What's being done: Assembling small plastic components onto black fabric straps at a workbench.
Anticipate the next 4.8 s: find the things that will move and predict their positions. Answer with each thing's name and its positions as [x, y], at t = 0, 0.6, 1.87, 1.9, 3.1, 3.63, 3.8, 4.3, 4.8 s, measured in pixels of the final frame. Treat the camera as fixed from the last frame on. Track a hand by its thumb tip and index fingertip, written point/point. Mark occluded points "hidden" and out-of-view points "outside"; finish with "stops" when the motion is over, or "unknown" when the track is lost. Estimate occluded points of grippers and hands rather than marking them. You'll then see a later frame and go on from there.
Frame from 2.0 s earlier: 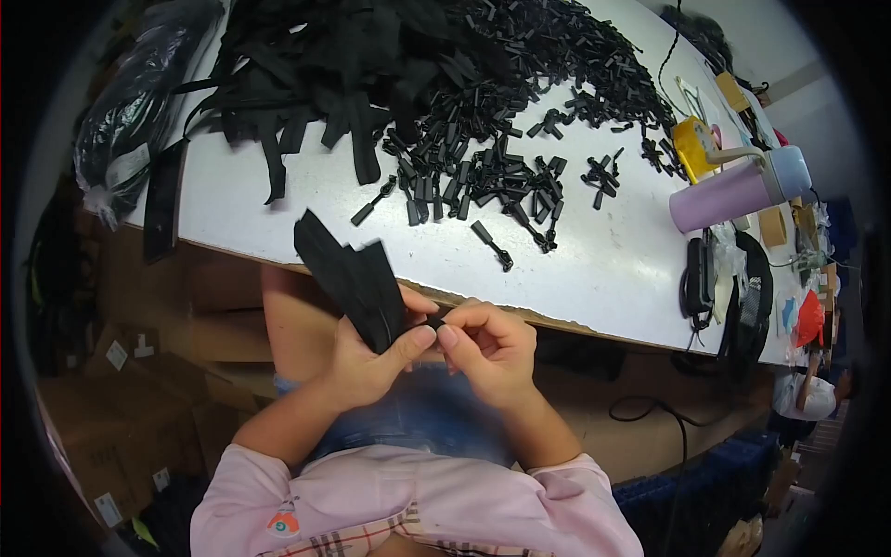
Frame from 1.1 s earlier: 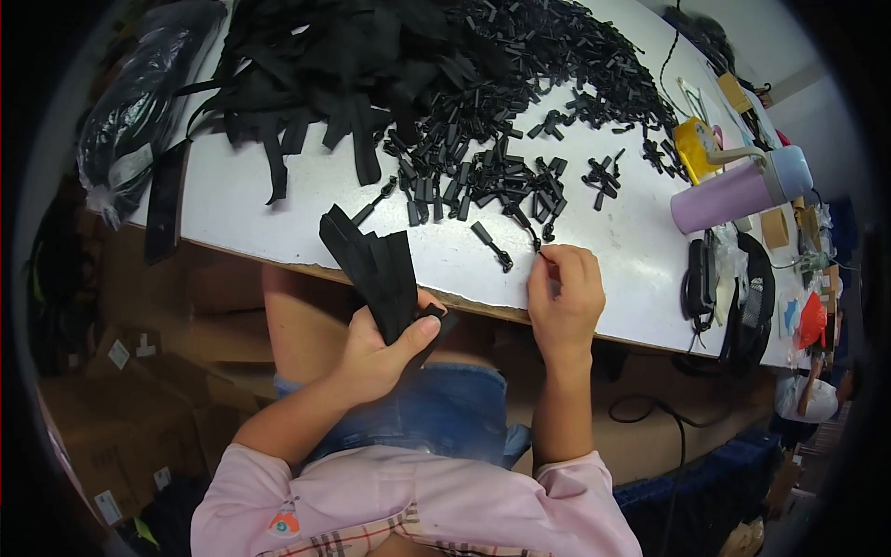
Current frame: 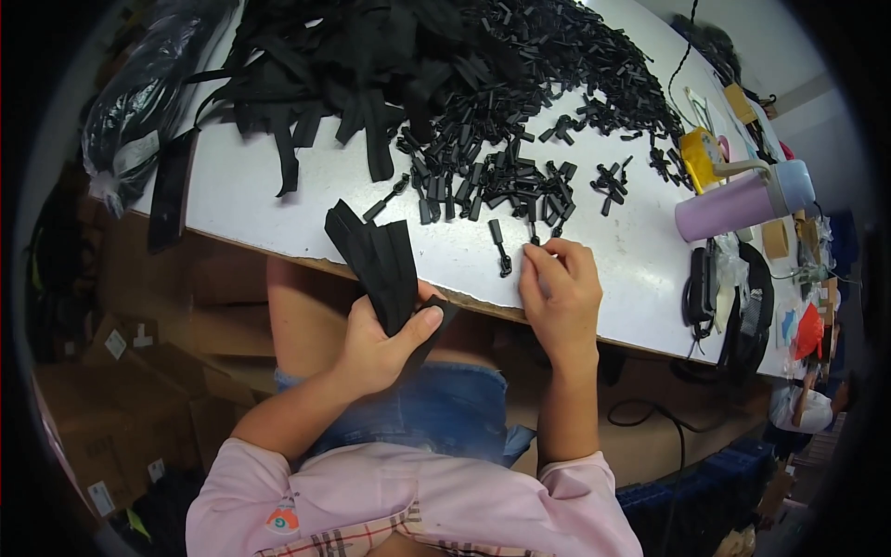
bunch of black fabric zipper straps: [383, 272] [391, 276] [380, 273] [380, 273] [364, 272] [372, 260] [396, 266] [349, 317] [394, 276]
black zipper slider with pull tab: [533, 227] [451, 296] [448, 293] [449, 293] [430, 314] hidden hidden hidden hidden
left hand: [438, 314]/[435, 302] [448, 318]/[447, 309] [439, 313]/[446, 292] [439, 313]/[446, 291] [416, 318]/[418, 305] [412, 300]/[415, 303] [426, 320]/[426, 318] [436, 338]/[438, 333] [440, 317]/[444, 309]
right hand: [532, 263]/[532, 250] [469, 317]/[472, 306] [454, 313]/[459, 311] [454, 314]/[459, 311] [432, 328]/[437, 315] [423, 336]/[432, 321] [423, 318]/[427, 284] [447, 331]/[438, 335] [507, 279]/[519, 263]

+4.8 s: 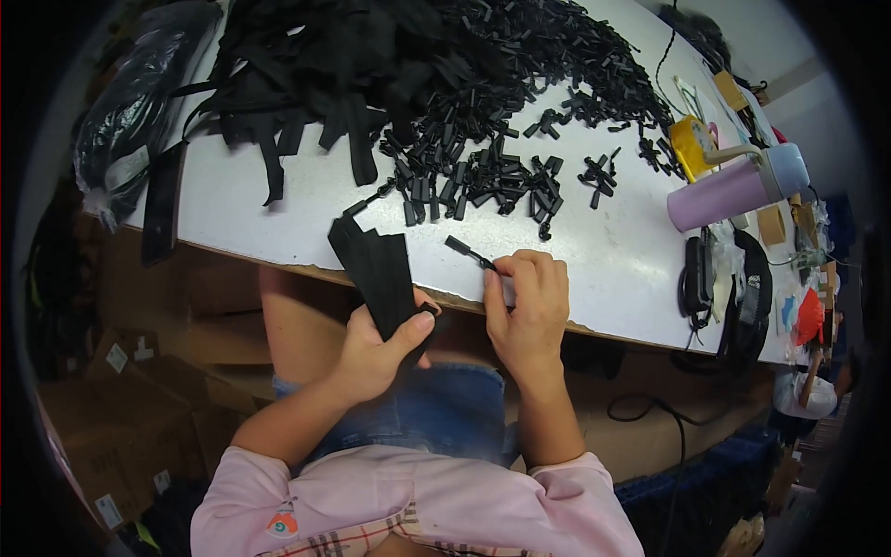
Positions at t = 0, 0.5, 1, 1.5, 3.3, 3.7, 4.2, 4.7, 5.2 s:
bunch of black fabric zipper straps: [380, 278] [375, 281] [360, 280] [363, 283] [353, 279] [343, 316] [376, 276] [376, 278] [361, 277]
black zipper slider with pull tab: [472, 253] [433, 297] [443, 300] [434, 296] hidden hidden hidden hidden hidden
black zipper slider with pull tab: [550, 219] [550, 219] [550, 219] [550, 219] [550, 219] [550, 219] [550, 214] [435, 290] [438, 297]
left hand: [427, 318]/[432, 309] [433, 322]/[431, 311] [425, 317]/[426, 292] [427, 333]/[431, 311] [421, 322]/[424, 307] [428, 346]/[433, 333] [424, 315]/[432, 306] [439, 318]/[437, 307] [429, 313]/[428, 295]
right hand: [495, 277]/[506, 260] [450, 319]/[455, 307] [437, 326]/[445, 311] [447, 328]/[446, 327] [437, 316]/[432, 312] [449, 328]/[449, 335] [545, 244]/[554, 231] [458, 320]/[457, 304] [452, 315]/[456, 300]

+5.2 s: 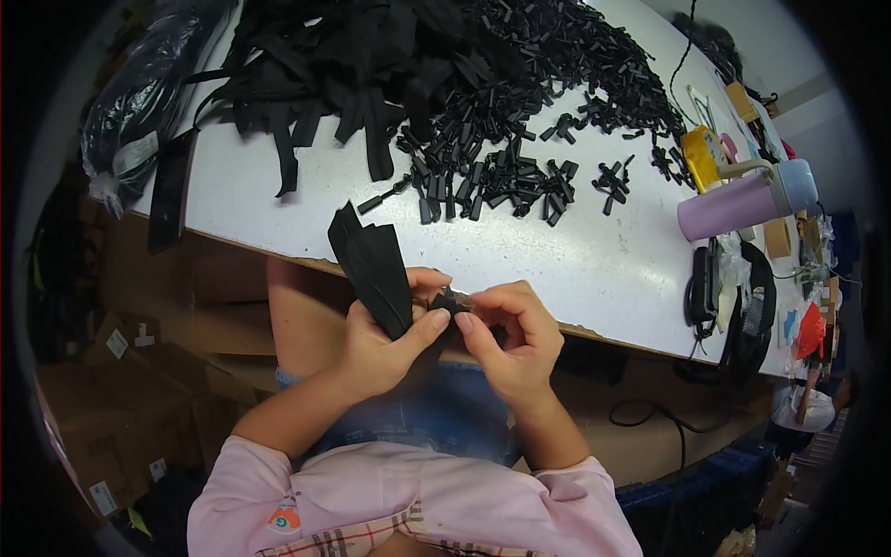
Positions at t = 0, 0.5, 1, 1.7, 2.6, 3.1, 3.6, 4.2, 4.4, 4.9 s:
bunch of black fabric zipper straps: [376, 273] [385, 271] [378, 272] [378, 277] [382, 282] [385, 283] [352, 279] [391, 273] [383, 268] [404, 279]
left hand: [443, 312]/[443, 295] [442, 323]/[451, 306] [441, 314]/[449, 291] [444, 318]/[449, 298] [444, 334]/[444, 324] [442, 339]/[440, 324] [431, 326]/[428, 319] [436, 330]/[443, 317] [418, 312]/[425, 321] [440, 327]/[451, 321]
right hand: [465, 316]/[471, 300] [464, 328]/[464, 325] [459, 317]/[460, 310] [458, 323]/[456, 319] [458, 332]/[462, 313] [457, 335]/[462, 323] [424, 350]/[439, 345] [438, 325]/[443, 309] [462, 293]/[473, 253] [496, 293]/[525, 247]

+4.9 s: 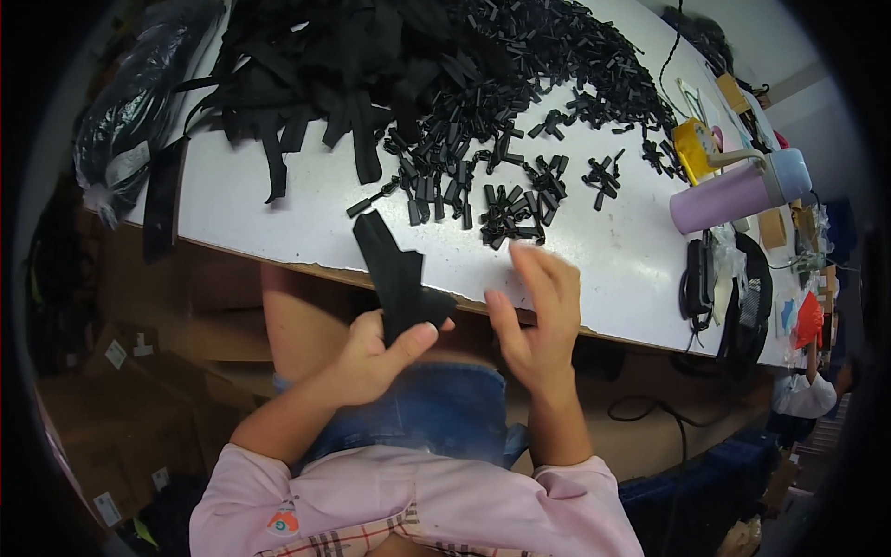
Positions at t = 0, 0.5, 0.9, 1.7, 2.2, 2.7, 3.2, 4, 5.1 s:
bunch of black fabric zipper straps: [395, 281] [385, 286] [337, 330] [373, 270] [373, 271] [357, 274] [365, 271] [360, 269] [371, 279]
black zipper slider with pull tab: [526, 233] [526, 233] [526, 233] [440, 287] [438, 293] [444, 296] [441, 298] [437, 302] [446, 296]
left hand: [432, 328]/[444, 321] [439, 334]/[440, 324] [443, 355]/[445, 342] [438, 313]/[438, 307] [432, 316]/[431, 312] [423, 315]/[421, 288] [427, 319]/[432, 298] [424, 315]/[426, 294] [433, 330]/[430, 311]
right hand: [488, 293]/[515, 245] [455, 337]/[456, 331] [451, 329]/[443, 326] [461, 310]/[454, 295] [458, 315]/[445, 299] [450, 316]/[449, 304] [457, 318]/[453, 316] [438, 319]/[437, 311] [444, 327]/[446, 309]

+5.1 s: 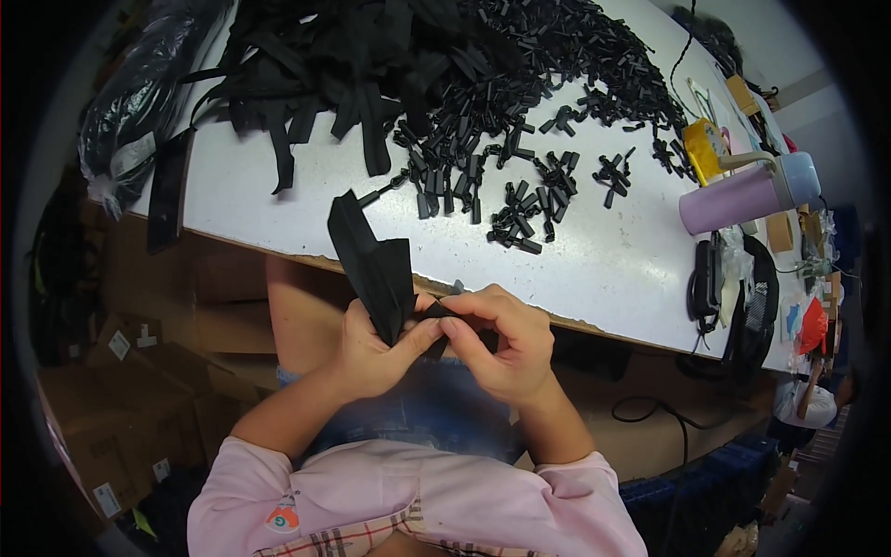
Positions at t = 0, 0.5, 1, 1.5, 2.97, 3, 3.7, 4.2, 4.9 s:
bunch of black fabric zipper straps: [377, 273] [352, 260] [364, 268] [332, 333] [292, 273] [291, 272] [287, 281] [312, 279] [364, 261]
black zipper slider with pull tab: [523, 244] [523, 244] [523, 244] [523, 244] hidden hidden hidden hidden [423, 303]
left hand: [439, 326]/[437, 306] [405, 295]/[405, 295] [424, 327]/[422, 302] [426, 333]/[424, 325] [334, 274]/[337, 265] [331, 274]/[334, 265] [336, 300]/[332, 285] [368, 317]/[365, 303] [425, 316]/[419, 300]
right hand: [451, 323]/[453, 305] [410, 364]/[430, 358] [447, 320]/[444, 313] [443, 318]/[433, 324] [514, 233]/[520, 232] [514, 233]/[519, 232] [516, 232]/[516, 223] [521, 228]/[520, 222] [462, 310]/[467, 305]

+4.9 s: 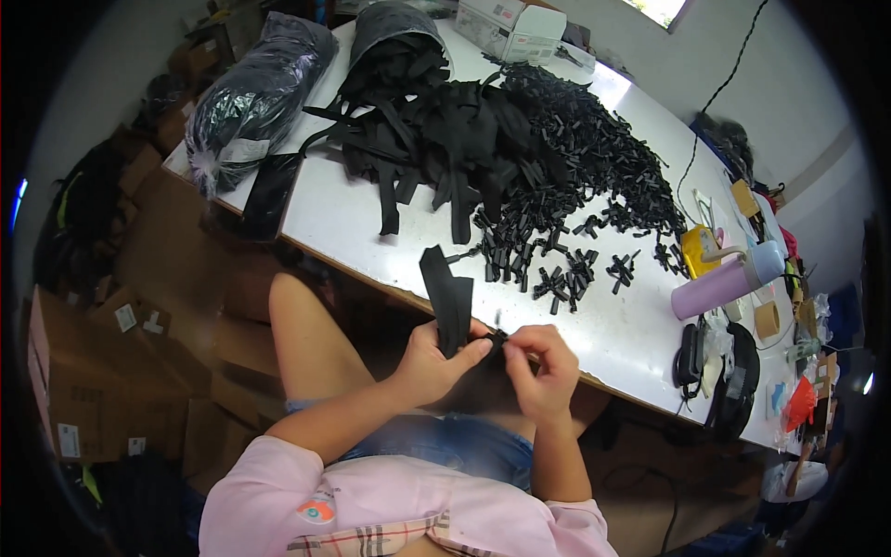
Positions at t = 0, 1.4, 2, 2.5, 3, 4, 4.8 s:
bunch of black fabric zipper straps: [448, 299] [440, 311] [438, 311] [435, 313] [420, 318] [430, 322] [453, 308]
black zipper slider with pull tab: [498, 327] [489, 344] [487, 339] [485, 346] [482, 353] [484, 351] hidden
left hand: [485, 346]/[481, 335] [478, 352]/[483, 336] [474, 351]/[481, 337] [476, 359]/[481, 344] [467, 361]/[468, 353] [469, 369]/[469, 361] [461, 338]/[467, 353]
right hand: [511, 347]/[517, 341] [488, 359]/[491, 354] [487, 353]/[489, 351] [482, 357]/[478, 357] [477, 366]/[485, 354] [479, 368]/[489, 357] [475, 367]/[481, 342]

